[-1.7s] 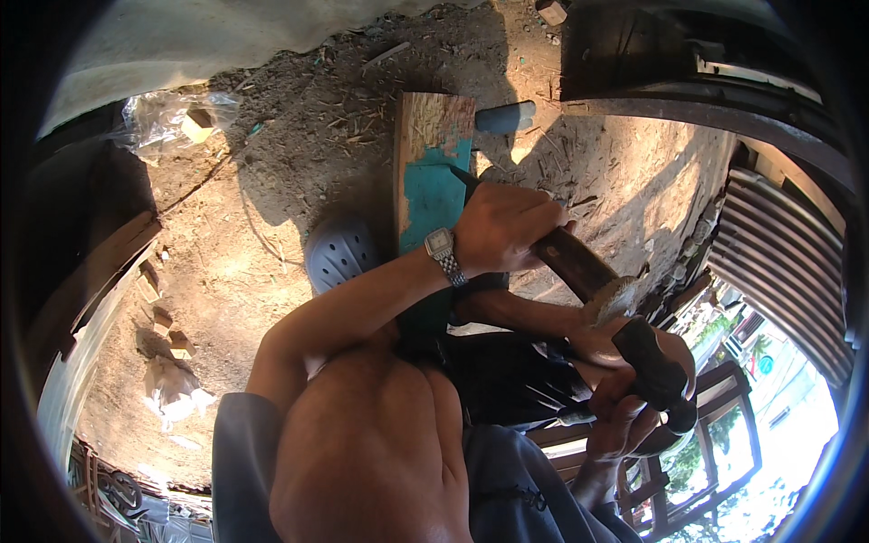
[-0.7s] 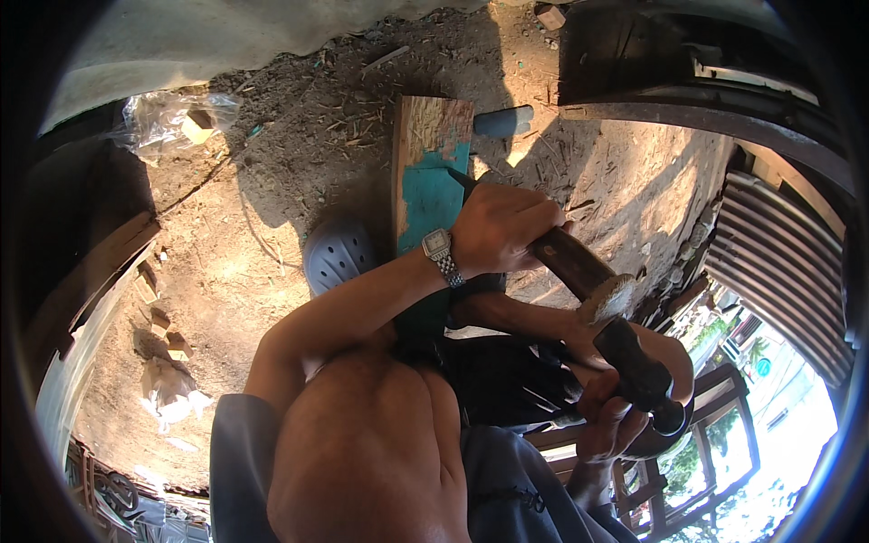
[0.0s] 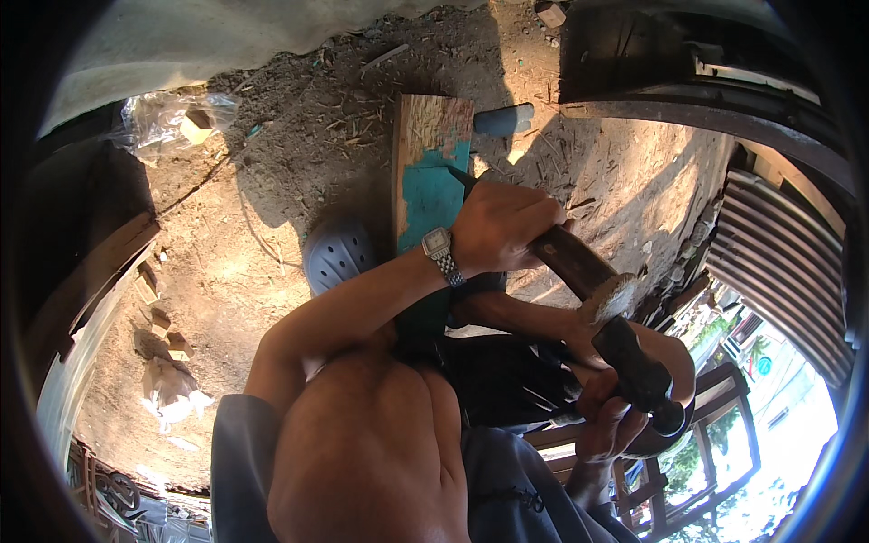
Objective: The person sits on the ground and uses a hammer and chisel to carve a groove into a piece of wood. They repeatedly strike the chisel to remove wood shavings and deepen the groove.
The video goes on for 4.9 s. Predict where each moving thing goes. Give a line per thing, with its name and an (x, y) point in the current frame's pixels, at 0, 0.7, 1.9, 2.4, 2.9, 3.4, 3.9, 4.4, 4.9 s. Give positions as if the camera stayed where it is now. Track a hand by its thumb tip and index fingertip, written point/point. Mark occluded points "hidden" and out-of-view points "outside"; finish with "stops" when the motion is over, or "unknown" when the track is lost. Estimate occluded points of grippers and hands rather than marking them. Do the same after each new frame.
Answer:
wooden-handled chisel: (547, 243) (557, 252) (556, 241) (562, 242) (556, 238) (555, 239) (557, 241) (557, 238) (554, 262)
black ball-peen hammer: (622, 387) (647, 400) (678, 466) (669, 412) (635, 382) (637, 374) (630, 373) (652, 416) (650, 395)
left hand: (561, 230)/(547, 224) (560, 247)/(559, 225) (563, 245)/(558, 226) (574, 250)/(568, 236) (571, 240)/(562, 228) (563, 248)/(564, 227) (572, 245)/(563, 231) (574, 236)/(560, 228) (562, 273)/(569, 251)
right hand: (616, 407)/(605, 375) (669, 399)/(646, 397) (690, 475)/(668, 449) (690, 410)/(664, 402) (632, 380)/(618, 371) (635, 376)/(614, 369) (625, 370)/(605, 363) (664, 436)/(651, 408) (657, 380)/(644, 382)

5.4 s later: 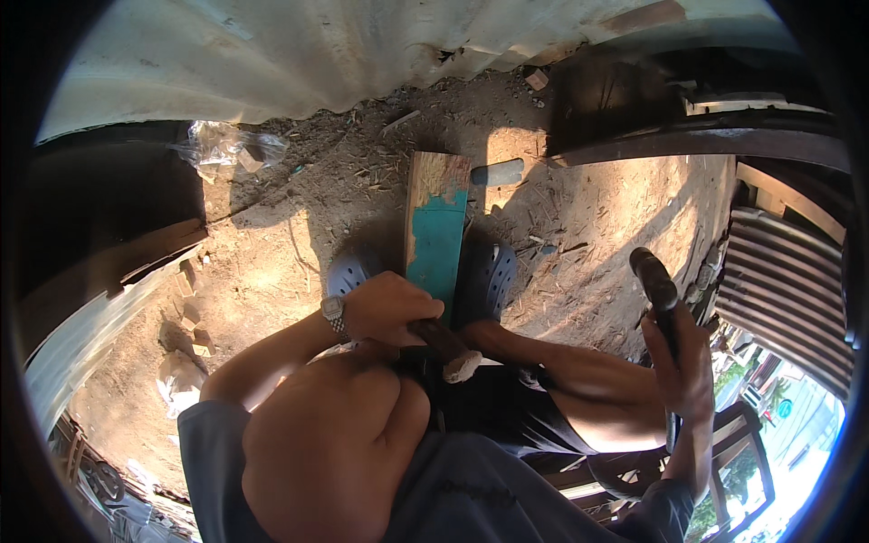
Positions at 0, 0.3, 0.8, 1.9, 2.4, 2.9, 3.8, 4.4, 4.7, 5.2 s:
wooden-handled chisel: (418, 327) (359, 293) (339, 284) (235, 281) (247, 325) (365, 512) hidden hidden hidden hidden
black ball-peen hammer: (665, 319) (596, 248) (541, 249) hidden hidden hidden hidden hidden hidden hidden
left hand: (418, 342)/(428, 317) (381, 311)/(373, 289) (354, 283)/(350, 265) (246, 270)/(240, 271) (240, 318)/(243, 309) (362, 505)/(351, 504) unknown
right hand: (647, 322)/(649, 314) (583, 252)/(580, 239) (540, 260)/(540, 245) (366, 259)/(378, 256) (386, 257)/(400, 252) (407, 285)/(437, 277) unknown

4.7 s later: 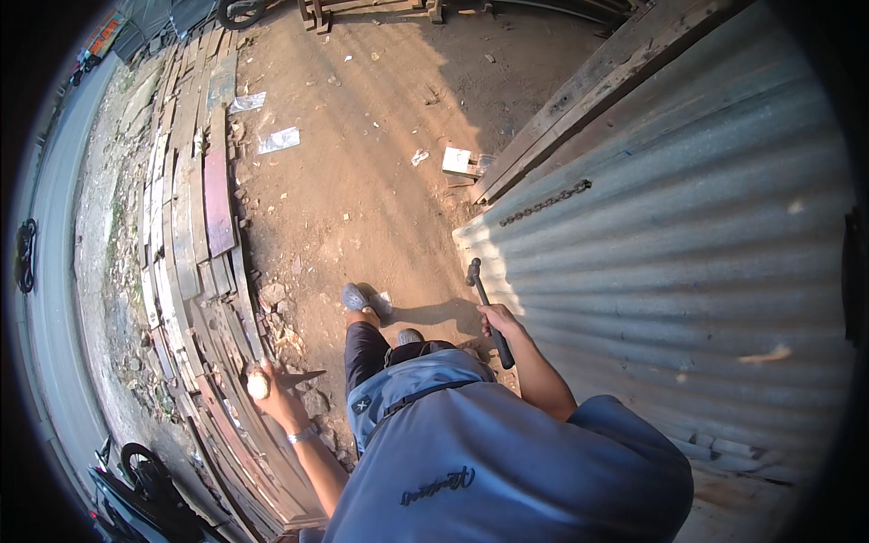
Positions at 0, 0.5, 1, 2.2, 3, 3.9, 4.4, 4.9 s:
wooden-handled chisel: (269, 384) (276, 123) (334, 16) outside (422, 195) (457, 305) (464, 356) (417, 343)
black ball-peen hammer: (489, 312) (450, 260) (415, 214) hidden (259, 308) (293, 399) (345, 463) (376, 483)
left hand: (263, 359)/(267, 365) (301, 124)/(291, 123) (334, 9)/(342, 23) outside (413, 210)/(430, 197) (450, 310)/(462, 292) (479, 360)/(461, 349) (413, 355)/(414, 335)
right hand: (477, 307)/(483, 317) (440, 301)/(442, 310) (410, 208)/(411, 216) (269, 249)/(264, 247) (267, 310)/(263, 301) (307, 402)/(305, 392) (353, 458)/(347, 457) (373, 479)/(370, 477)

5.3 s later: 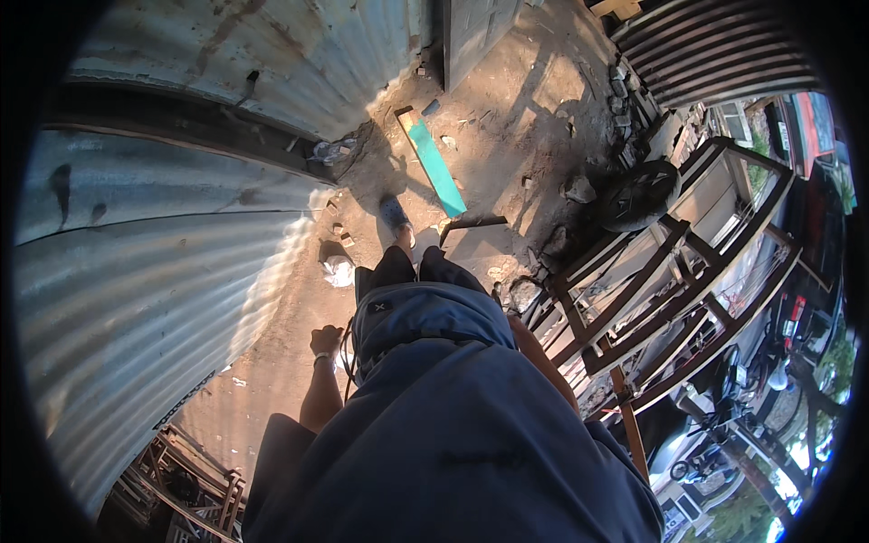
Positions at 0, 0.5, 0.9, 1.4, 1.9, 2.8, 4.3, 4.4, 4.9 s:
wooden-handled chisel: (335, 337) (348, 179) (372, 247) (412, 189) (428, 135) (436, 143) stops
black ball-peen hammer: (509, 309) (543, 246) (537, 201) (527, 150) (484, 178) (474, 90) (473, 110) stops
left hand: (337, 329)/(325, 331) (358, 182)/(338, 182) (388, 243)/(375, 248) (421, 206)/(410, 196) (429, 147)/(428, 139) (448, 158)/(453, 152) (442, 156)/(444, 146) (442, 159)/(444, 149) (442, 160)/(442, 154)
right hand: (494, 316)/(492, 317) (536, 257)/(533, 258) (548, 211)/(544, 213) (520, 144)/(522, 152) (486, 181)/(494, 189) (478, 105)/(481, 103) (481, 127)/(481, 116) stops

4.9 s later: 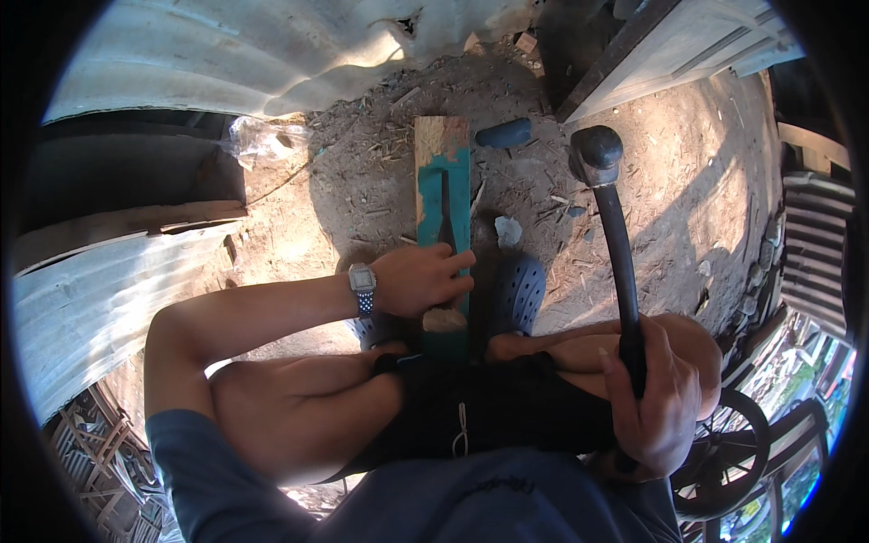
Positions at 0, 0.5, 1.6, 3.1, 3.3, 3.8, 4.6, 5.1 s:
black ball-peen hammer: (622, 269) (615, 270) (498, 429) (521, 422) (532, 373) (525, 399) (521, 420) (521, 369)
right hand: (607, 356)/(633, 318) (602, 354)/(628, 317) (557, 449)/(547, 424) (570, 434)/(570, 422) (573, 416)/(572, 406) (559, 422)/(565, 414) (546, 427)/(559, 423) (545, 398)/(558, 398)

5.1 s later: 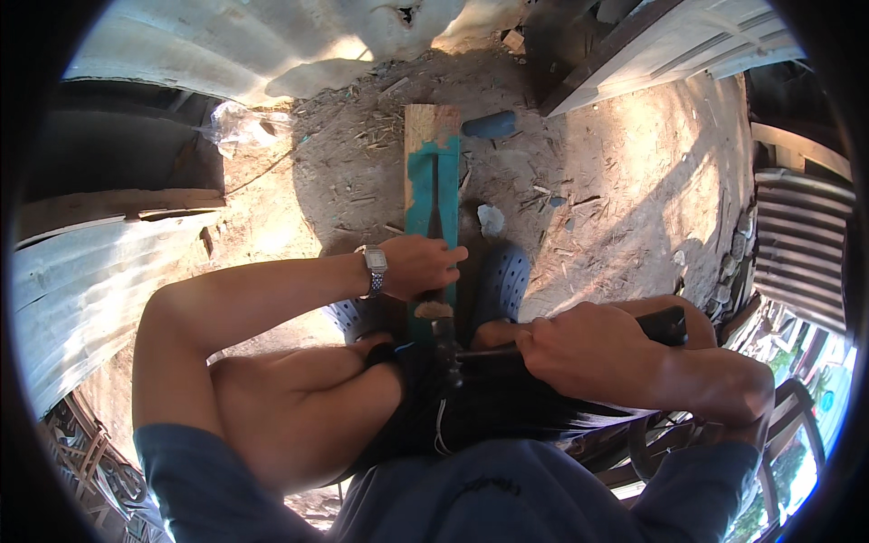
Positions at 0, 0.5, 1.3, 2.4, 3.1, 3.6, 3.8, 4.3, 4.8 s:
black ball-peen hammer: (523, 349) (522, 397) (528, 371) (529, 377) (519, 353) (516, 418) (526, 372) (530, 340) (531, 414)
right hand: (550, 376)/(561, 376) (549, 395)/(565, 399) (552, 391)/(553, 372) (560, 373)/(559, 366) (545, 383)/(555, 380) (542, 411)/(550, 391) (546, 394)/(558, 383) (550, 376)/(552, 370) (556, 393)/(556, 382)

